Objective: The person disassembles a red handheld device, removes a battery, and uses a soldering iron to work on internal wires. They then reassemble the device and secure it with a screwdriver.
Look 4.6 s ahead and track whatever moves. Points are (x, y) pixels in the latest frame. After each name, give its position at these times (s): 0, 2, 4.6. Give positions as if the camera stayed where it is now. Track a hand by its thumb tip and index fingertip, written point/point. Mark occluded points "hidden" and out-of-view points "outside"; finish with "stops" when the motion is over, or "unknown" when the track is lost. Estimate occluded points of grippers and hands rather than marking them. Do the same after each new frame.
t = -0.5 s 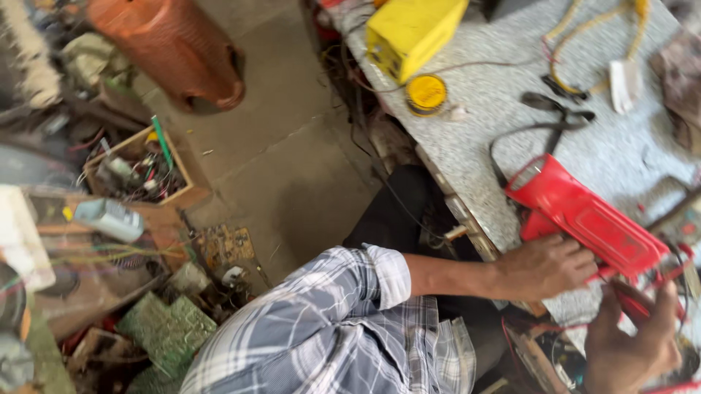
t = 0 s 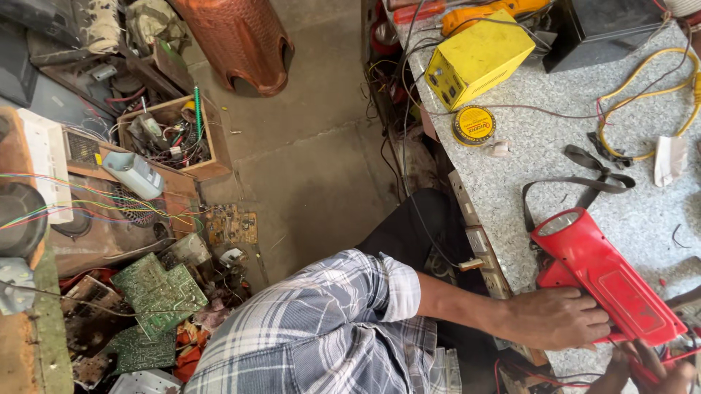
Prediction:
red test probe: (646, 373) hidden outside
left hand: (591, 347)/(603, 326) (603, 337)/(603, 327) (535, 181)/(522, 180)
right hand: (621, 335)/(685, 341) (622, 323)/(664, 314) outside

